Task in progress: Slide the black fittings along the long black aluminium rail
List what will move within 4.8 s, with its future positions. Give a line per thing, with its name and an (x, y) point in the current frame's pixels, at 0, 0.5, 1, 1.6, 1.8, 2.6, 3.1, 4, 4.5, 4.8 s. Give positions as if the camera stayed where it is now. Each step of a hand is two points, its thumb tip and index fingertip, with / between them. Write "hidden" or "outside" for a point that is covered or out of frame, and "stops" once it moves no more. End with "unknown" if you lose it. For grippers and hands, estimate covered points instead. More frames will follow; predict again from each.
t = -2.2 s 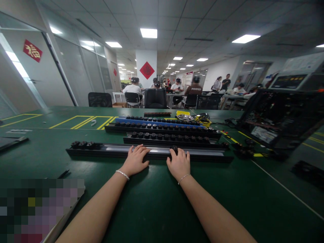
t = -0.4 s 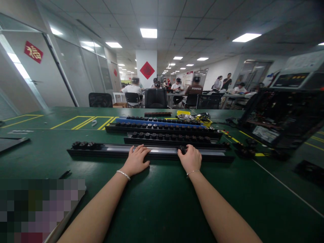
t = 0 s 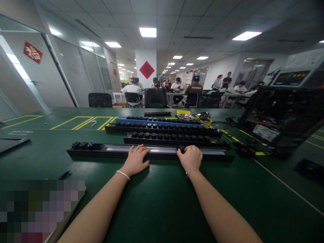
small black fitting: (182, 148) (182, 148) (187, 149) (189, 149) (189, 149) (195, 149) (198, 149) (202, 149) stops
right hand: (181, 150)/(184, 152) (180, 149)/(183, 152) (185, 150)/(188, 152) (186, 150)/(191, 151) (185, 150)/(191, 151) (191, 149)/(196, 150) (194, 149)/(200, 150) (198, 150)/(204, 151) stops

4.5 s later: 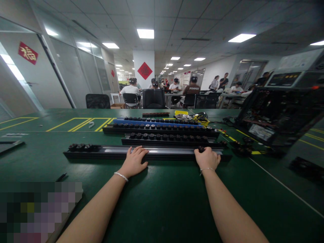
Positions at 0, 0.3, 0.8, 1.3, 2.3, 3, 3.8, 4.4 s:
small black fitting: (201, 149) (202, 149) (203, 149) (207, 150) (212, 150) (214, 150) (217, 150) (219, 151)
right hand: (197, 149)/(203, 151) (197, 149)/(203, 151) (199, 150)/(204, 151) (202, 150)/(207, 151) (207, 150)/(212, 151) (210, 150)/(216, 151) (213, 150)/(219, 150) (214, 150)/(220, 150)

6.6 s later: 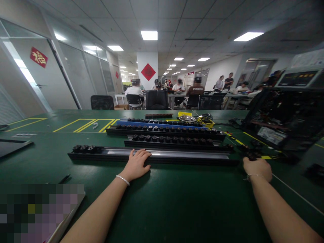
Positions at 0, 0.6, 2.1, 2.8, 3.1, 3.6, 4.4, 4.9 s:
left hand: (148, 166)/(152, 156) (146, 160)/(148, 152) (106, 151)/(100, 149) (102, 151)/(98, 148) (103, 151)/(100, 148) (103, 150)/(102, 148) (106, 151)/(102, 150) (103, 150)/(99, 149)

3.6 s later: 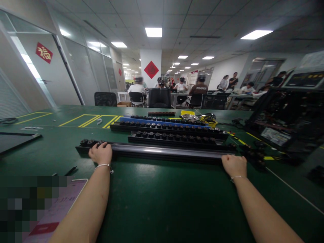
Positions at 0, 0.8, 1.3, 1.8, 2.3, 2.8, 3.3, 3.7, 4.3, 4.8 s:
small black fitting: (105, 144) (106, 145) (105, 145) (107, 145) (107, 145) (109, 145) (110, 145) (112, 145) (118, 144) (123, 144)
left hand: (107, 145)/(106, 143) (110, 146)/(106, 145) (108, 145)/(103, 143) (110, 144)/(106, 143) (111, 145)/(107, 144) (112, 144)/(108, 143) (113, 144)/(109, 143) (116, 144)/(110, 143) (121, 144)/(115, 143) (126, 144)/(120, 143)
right hand: (226, 156)/(223, 161) (226, 156)/(224, 160) (228, 156)/(228, 158) (228, 156)/(228, 158) (228, 156)/(228, 158) (228, 156)/(227, 157) (227, 158)/(226, 155) (226, 159)/(225, 157) stops

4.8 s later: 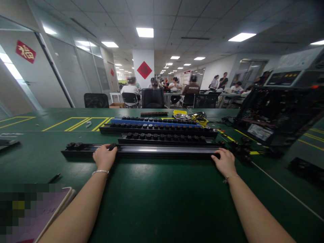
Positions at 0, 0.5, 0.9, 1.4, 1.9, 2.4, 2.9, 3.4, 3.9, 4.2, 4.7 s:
small black fitting: (112, 147) (115, 147) (117, 147) (120, 146) (122, 147) (122, 146) (123, 146) (124, 147) (127, 147) stops
left hand: (116, 147)/(110, 146) (118, 147)/(113, 146) (121, 147)/(116, 147) (122, 147)/(118, 147) (123, 147)/(119, 147) (123, 147)/(119, 147) (125, 147)/(120, 147) (127, 148)/(124, 149) stops

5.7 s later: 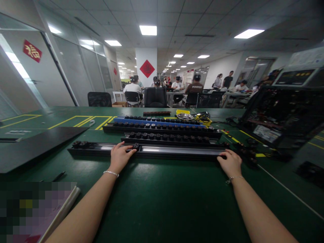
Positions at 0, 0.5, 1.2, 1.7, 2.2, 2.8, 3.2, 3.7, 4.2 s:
small black fitting: (136, 146) (138, 147) (140, 147) (143, 147) (145, 147) (148, 147) (149, 147) stops
left hand: (134, 149)/(132, 148) (135, 150)/(134, 148) (137, 152)/(136, 147) (139, 154)/(139, 148) (141, 156)/(141, 148) (143, 159)/(144, 149) (144, 160)/(145, 150) (144, 162)/(146, 150) (146, 162)/(148, 150)
right hand: (219, 157)/(219, 156) (219, 157)/(219, 156) (218, 157)/(219, 156) (219, 157)/(219, 156) (219, 157)/(219, 156) (219, 157)/(218, 156) (219, 157)/(219, 156) (218, 156)/(218, 153) (173, 159)/(169, 151)

